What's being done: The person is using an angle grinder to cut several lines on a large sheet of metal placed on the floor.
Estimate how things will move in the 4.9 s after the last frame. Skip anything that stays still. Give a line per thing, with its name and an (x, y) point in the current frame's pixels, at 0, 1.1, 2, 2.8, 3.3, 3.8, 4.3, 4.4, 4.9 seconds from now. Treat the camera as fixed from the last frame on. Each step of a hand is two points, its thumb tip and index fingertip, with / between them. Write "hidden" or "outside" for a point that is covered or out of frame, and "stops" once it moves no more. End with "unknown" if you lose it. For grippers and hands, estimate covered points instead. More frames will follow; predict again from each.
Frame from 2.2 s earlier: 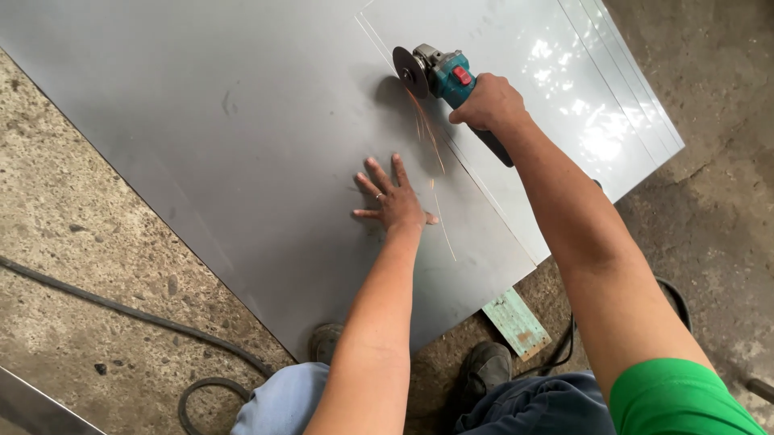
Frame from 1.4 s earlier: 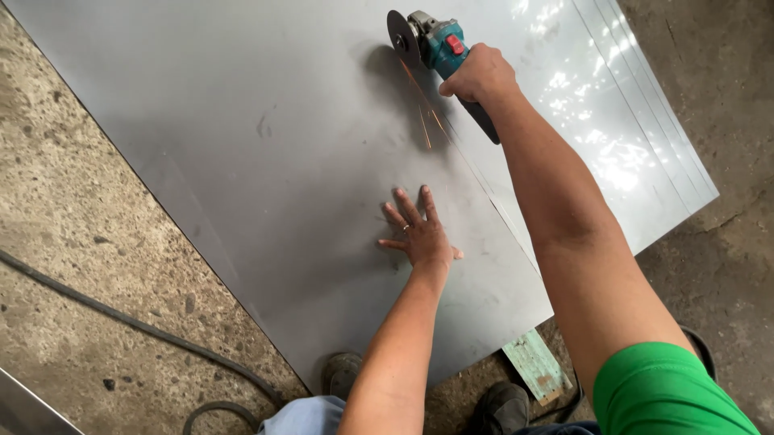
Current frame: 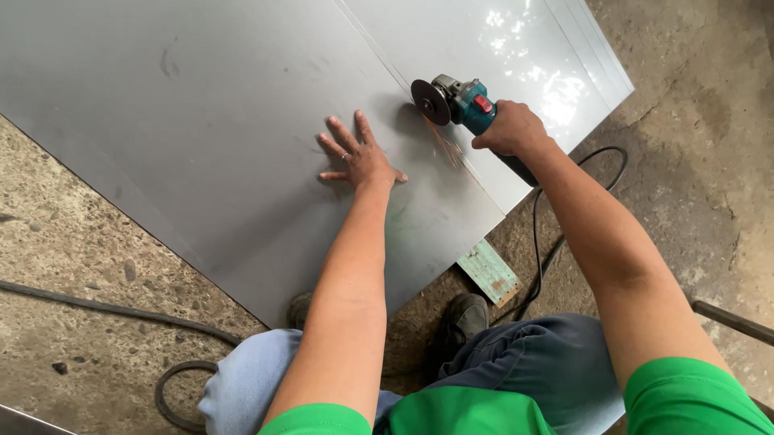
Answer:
teal angle grinder: (475, 114) (475, 114) (463, 100) (459, 89) (461, 93) (456, 86) (450, 78) (454, 84) (457, 88)
right hand: (476, 148)/(494, 125) (479, 148)/(497, 126) (466, 134)/(482, 112) (461, 127)/(478, 103) (464, 131)/(480, 109) (460, 123)/(476, 99) (453, 117)/(470, 94) (458, 122)/(474, 99) (459, 124)/(476, 101)

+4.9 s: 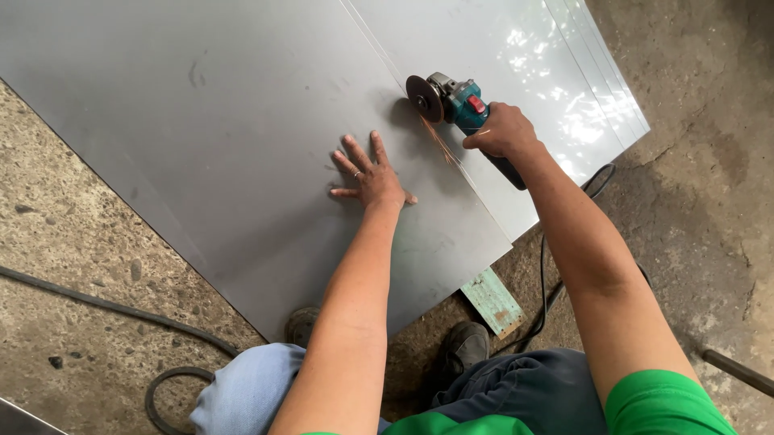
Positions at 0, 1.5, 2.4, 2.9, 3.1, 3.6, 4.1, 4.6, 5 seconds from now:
teal angle grinder: (469, 112) (458, 99) (445, 80) (449, 86) (449, 86) (430, 63) (407, 31) (388, 6) outside
right hand: (469, 147)/(488, 126) (460, 136)/(478, 115) (447, 120)/(465, 98) (448, 124)/(467, 102) (450, 124)/(468, 103) (430, 102)/(450, 80) (408, 71)/(430, 50) (389, 47)/(410, 28) (382, 40)/(404, 23)

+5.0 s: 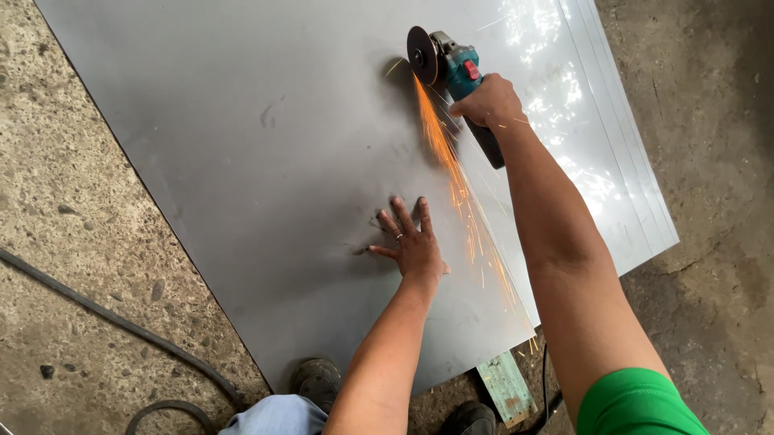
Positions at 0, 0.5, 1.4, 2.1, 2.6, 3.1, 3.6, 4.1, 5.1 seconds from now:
teal angle grinder: (462, 79) (483, 124) (498, 167) (494, 150) (494, 143) (492, 137) (491, 139) (488, 124) (471, 94)
right hand: (455, 115)/(477, 102) (477, 157)/(498, 144) (493, 196)/(513, 179) (487, 182)/(509, 163) (486, 176)/(507, 159) (484, 170)/(506, 152) (485, 173)/(506, 155) (479, 157)/(501, 139) (464, 129)/(484, 114)

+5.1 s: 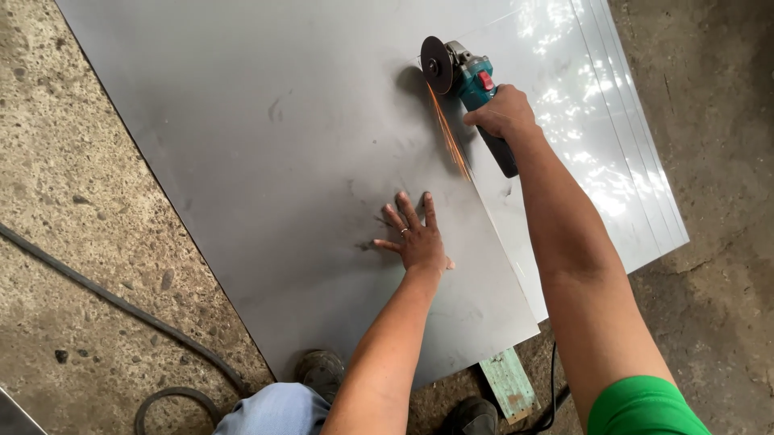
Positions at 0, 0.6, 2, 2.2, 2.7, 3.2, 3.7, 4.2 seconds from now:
teal angle grinder: (478, 88) (466, 73) (482, 101) (483, 100) (478, 91) (475, 86) (475, 86) (521, 137)
right hand: (470, 124)/(491, 109) (459, 107)/(479, 96) (475, 136)/(499, 119) (476, 136)/(498, 120) (472, 126)/(493, 110) (469, 120)/(489, 105) (469, 119)/(488, 104) (547, 109)/(525, 136)

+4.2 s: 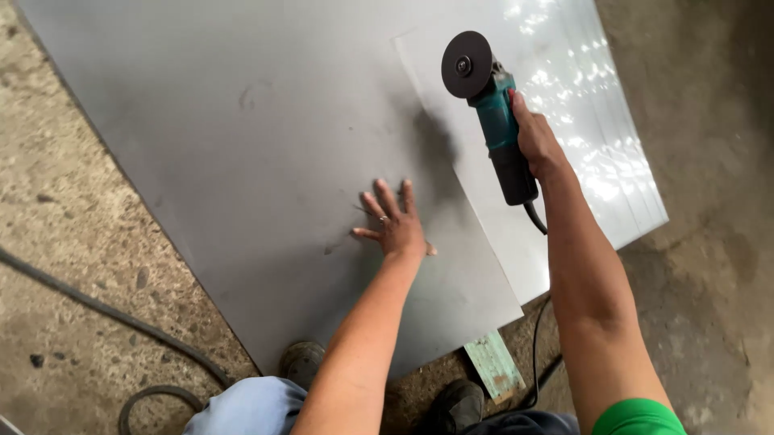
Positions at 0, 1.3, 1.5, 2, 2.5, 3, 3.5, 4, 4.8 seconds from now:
teal angle grinder: (496, 121) (622, 402) (611, 389) (614, 393) (614, 393) (614, 393) (614, 393) (614, 393) hidden
green wooden plank: (495, 365) (495, 365) (495, 365) (482, 350) (497, 392) outside outside hidden hidden
large grey metal sheet: (345, 157) (345, 157) (345, 157) (345, 157) (338, 197) (328, 162) (339, 17) stops
left hand: (432, 253)/(405, 180) (460, 359)/(476, 289) (457, 365)/(473, 298) (456, 349)/(470, 315) (513, 388)/(523, 349) (494, 365)/(506, 339) outside outside outside
right hand: (518, 92)/(499, 120) (619, 402)/(605, 391) (597, 390)/(599, 393) (473, 377)/(511, 348) (485, 414)/(521, 385) outside unknown

